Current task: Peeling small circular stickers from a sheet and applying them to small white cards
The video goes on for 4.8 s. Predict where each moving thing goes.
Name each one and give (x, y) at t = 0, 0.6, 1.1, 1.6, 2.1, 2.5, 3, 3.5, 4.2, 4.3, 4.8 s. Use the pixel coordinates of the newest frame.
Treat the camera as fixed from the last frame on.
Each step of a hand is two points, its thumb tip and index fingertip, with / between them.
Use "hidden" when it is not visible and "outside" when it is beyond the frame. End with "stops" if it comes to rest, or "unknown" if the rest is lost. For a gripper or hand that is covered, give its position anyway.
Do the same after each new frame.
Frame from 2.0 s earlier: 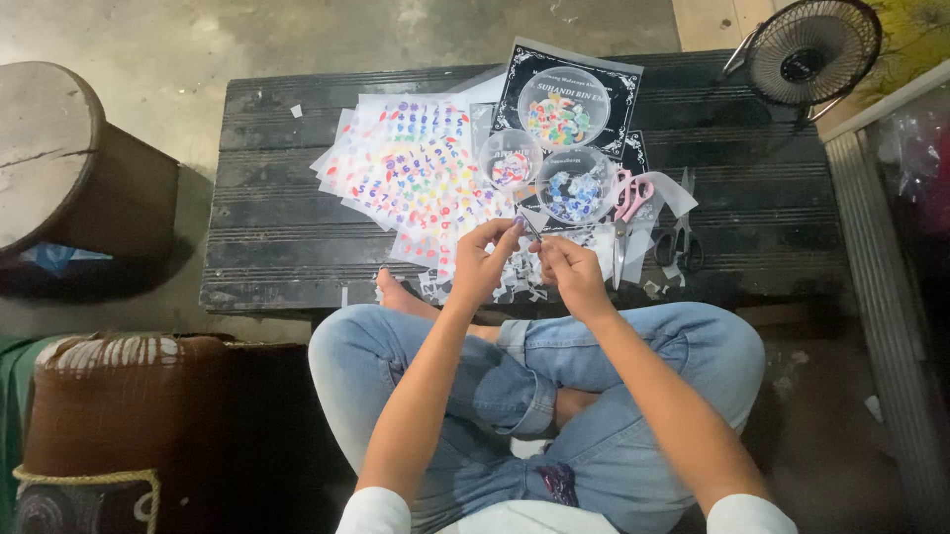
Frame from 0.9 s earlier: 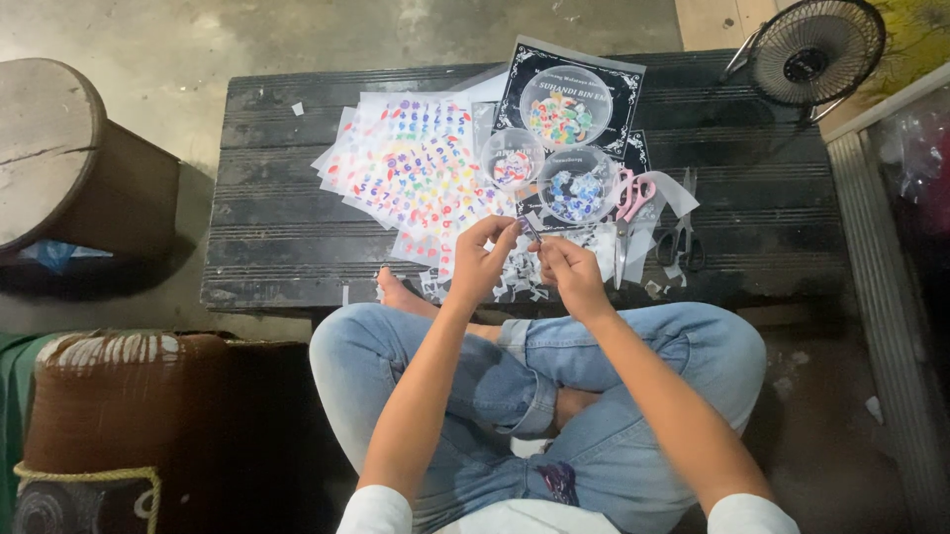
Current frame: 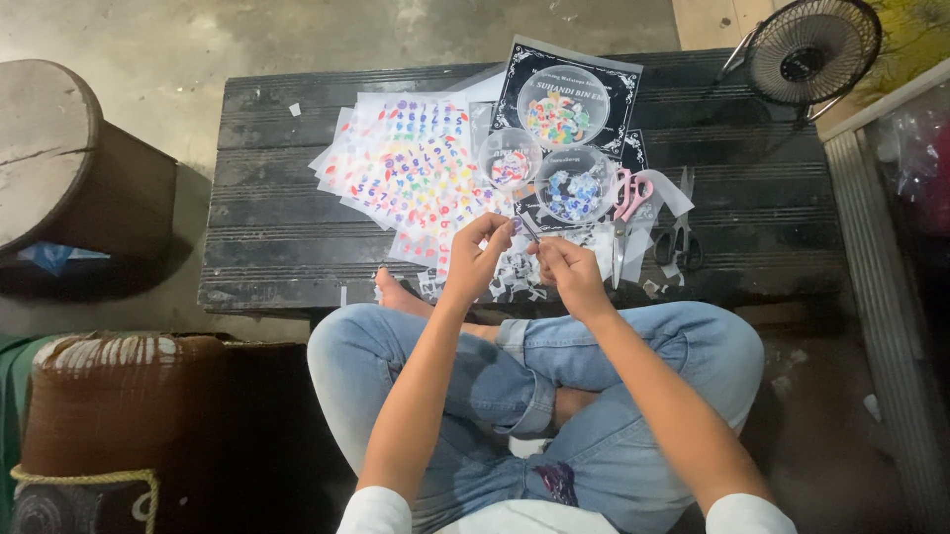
right hand: (547, 244)/(533, 254) (546, 245)/(533, 257) (547, 245)/(530, 253) (548, 243)/(537, 256) (552, 241)/(538, 253) (551, 242)/(534, 250) (550, 244)/(533, 250) (550, 245)/(534, 255) (552, 248)/(535, 253) (553, 247)/(536, 252) (566, 234)/(554, 248)

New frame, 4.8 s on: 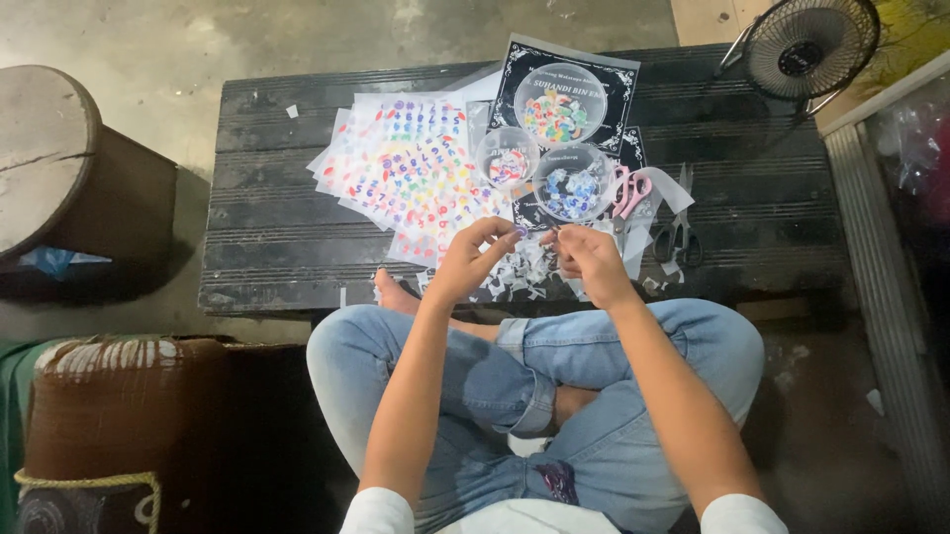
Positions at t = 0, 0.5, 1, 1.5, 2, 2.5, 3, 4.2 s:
small metal thread snips: (540, 231) (555, 234) (567, 232) (601, 203) (605, 191) (604, 189) (604, 183) (550, 146)
small purple sticker cutout: (521, 233) (537, 242) (545, 238) (579, 206) (587, 197) hidden hidden hidden
left hand: (518, 237)/(521, 238) (532, 248)/(530, 247) (520, 233)/(521, 229) (436, 200)/(448, 201) (437, 201)/(447, 201) (447, 201)/(449, 199) (455, 232)/(452, 216) (449, 204)/(446, 208)
right hand: (563, 232)/(552, 247) (544, 240)/(539, 246) (552, 234)/(550, 243) (586, 206)/(586, 217) (590, 199)/(594, 199) (595, 200)/(600, 200) (588, 196)/(599, 196) (544, 163)/(548, 170)

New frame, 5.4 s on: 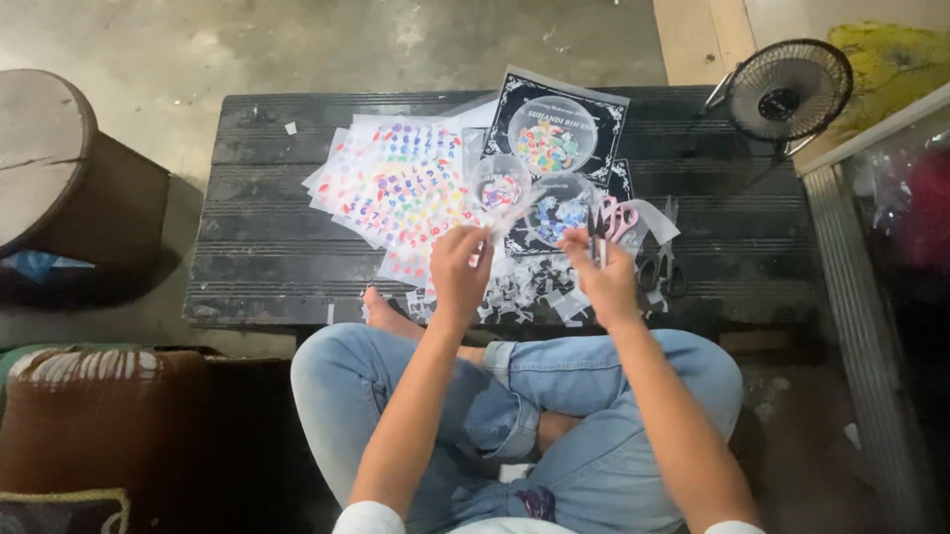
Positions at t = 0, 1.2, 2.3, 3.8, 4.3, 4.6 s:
small metal thread snips: (597, 237) (585, 245) (571, 252) (518, 265) stops
translucent strip with purple symbol stickers: (502, 223) (542, 262) (509, 263) (500, 242) stops
left hand: (489, 235)/(491, 233) (537, 292)/(534, 280) (515, 276)/(501, 266) (489, 255)/(492, 256) (502, 261)/(505, 271) (495, 261)/(498, 272)
right hand: (565, 243)/(563, 240) (548, 253)/(552, 255) (541, 262)/(545, 258) (525, 273)/(512, 269) (530, 271)/(518, 279) (527, 266)/(512, 271)

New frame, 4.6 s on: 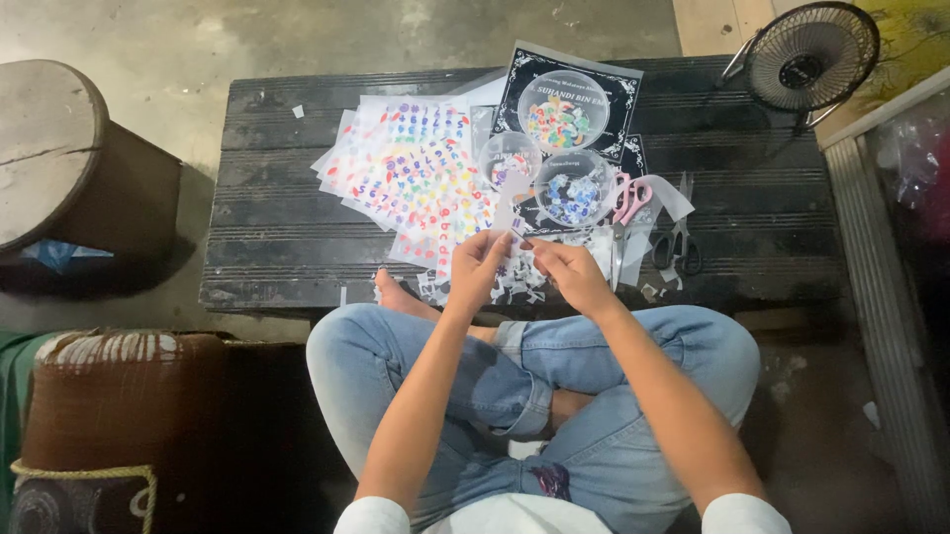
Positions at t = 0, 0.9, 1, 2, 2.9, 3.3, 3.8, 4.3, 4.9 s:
translucent strip with purple symbol stickers: (508, 220) (516, 223) (516, 223) (512, 227) (529, 235) (529, 236) (531, 236) (527, 242) (528, 243)
left hand: (506, 238)/(509, 249) (501, 233)/(515, 244) (501, 231)/(515, 244) (494, 231)/(505, 239) (513, 243)/(521, 247) (515, 244)/(524, 248) (516, 244)/(528, 251) (524, 251)/(531, 261) (517, 244)/(522, 246)
right hand: (538, 242)/(522, 247) (546, 254)/(531, 248) (546, 254)/(532, 248) (543, 254)/(533, 249) (541, 256)/(533, 258) (540, 252)/(534, 262) (546, 245)/(532, 244) (541, 243)/(530, 232) (548, 244)/(539, 235)

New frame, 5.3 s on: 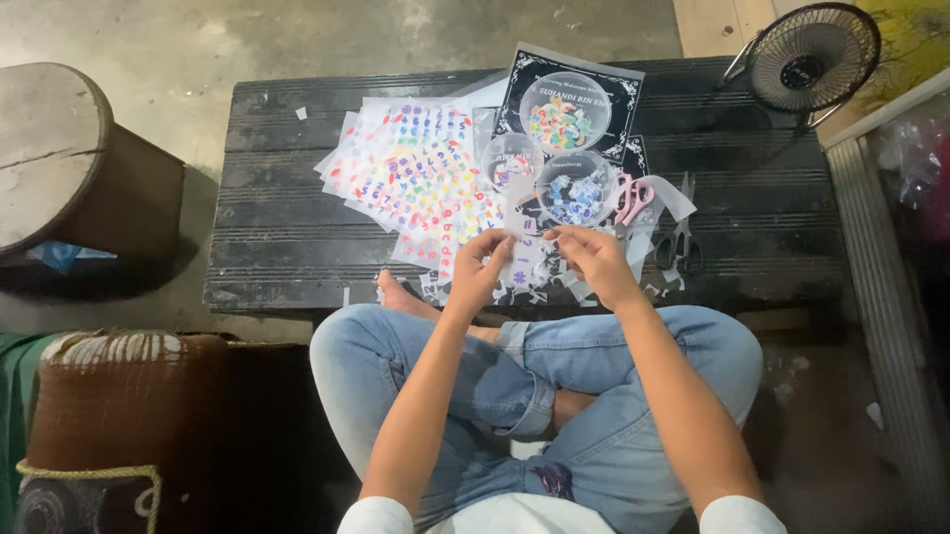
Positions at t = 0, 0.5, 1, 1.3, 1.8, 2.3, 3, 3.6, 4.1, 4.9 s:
small metal thread snips: (546, 233) (546, 233) (538, 249) (537, 250) (539, 250) (548, 240) (527, 263) (527, 262) (526, 255) hidden
left hand: (511, 240)/(517, 240) (508, 236)/(515, 239) (518, 246)/(524, 254) (520, 247)/(527, 257) (529, 254)/(536, 263) (528, 249)/(533, 253) (513, 236)/(518, 243) (508, 237)/(509, 243) (503, 233)/(506, 240) (506, 231)/(509, 247)
right hand: (562, 238)/(546, 234) (562, 237)/(545, 239) (554, 249)/(535, 250) (554, 247)/(537, 255) (548, 246)/(560, 276) (555, 238)/(560, 270) (537, 267)/(549, 290) (537, 264)/(549, 289) (542, 257)/(528, 263) (547, 251)/(531, 253)

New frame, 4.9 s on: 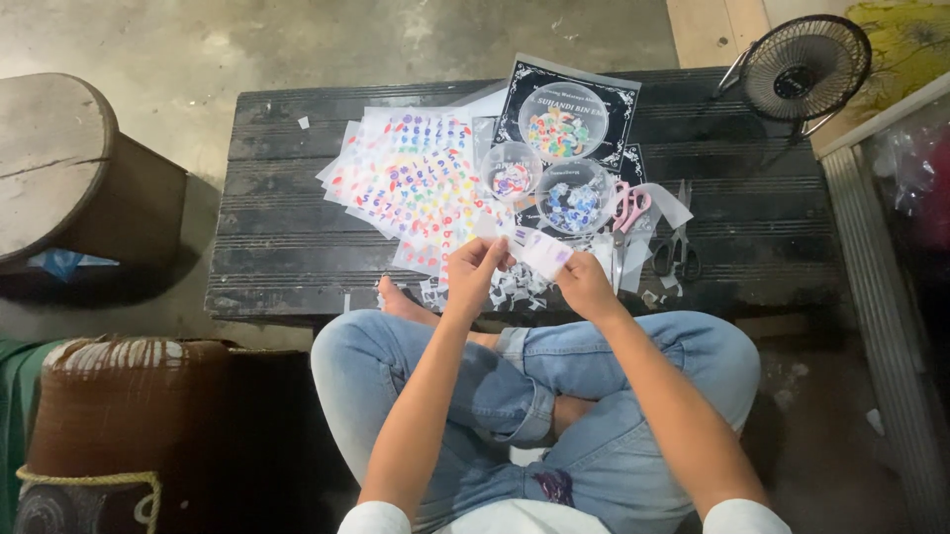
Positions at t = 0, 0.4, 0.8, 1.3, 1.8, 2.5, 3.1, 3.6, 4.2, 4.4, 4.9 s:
small metal thread snips: hidden hidden hidden hidden (525, 250) (524, 247) (521, 247) (570, 217) (545, 240) (526, 253) (526, 271)
translucent strip with purple symbol stickers: (534, 248) (539, 248) (542, 248) (551, 250) (551, 266) (546, 265) (552, 266) (503, 224) hidden hidden hidden
tiny equals-sign sticker cutout: hidden hidden hidden hidden hidden hidden hidden hidden (554, 261) (535, 264) (521, 267)
left hand: (505, 238)/(508, 254) (511, 242)/(513, 255) (513, 242)/(516, 255) (517, 246)/(518, 256) (517, 254)/(518, 261) (523, 254)/(522, 260) (519, 250)/(518, 257) (473, 223)/(478, 234) (506, 208)/(499, 188) (535, 262)/(538, 241) (524, 277)/(519, 272)
right hand: (546, 257)/(530, 259) (544, 255)/(532, 244) (548, 263)/(540, 242) (542, 261)/(539, 242) (544, 270)/(535, 264) (543, 272)/(530, 245) (534, 268)/(524, 250) (581, 229)/(566, 225) (557, 241)/(546, 238) (536, 259)/(524, 261) (530, 276)/(522, 279)

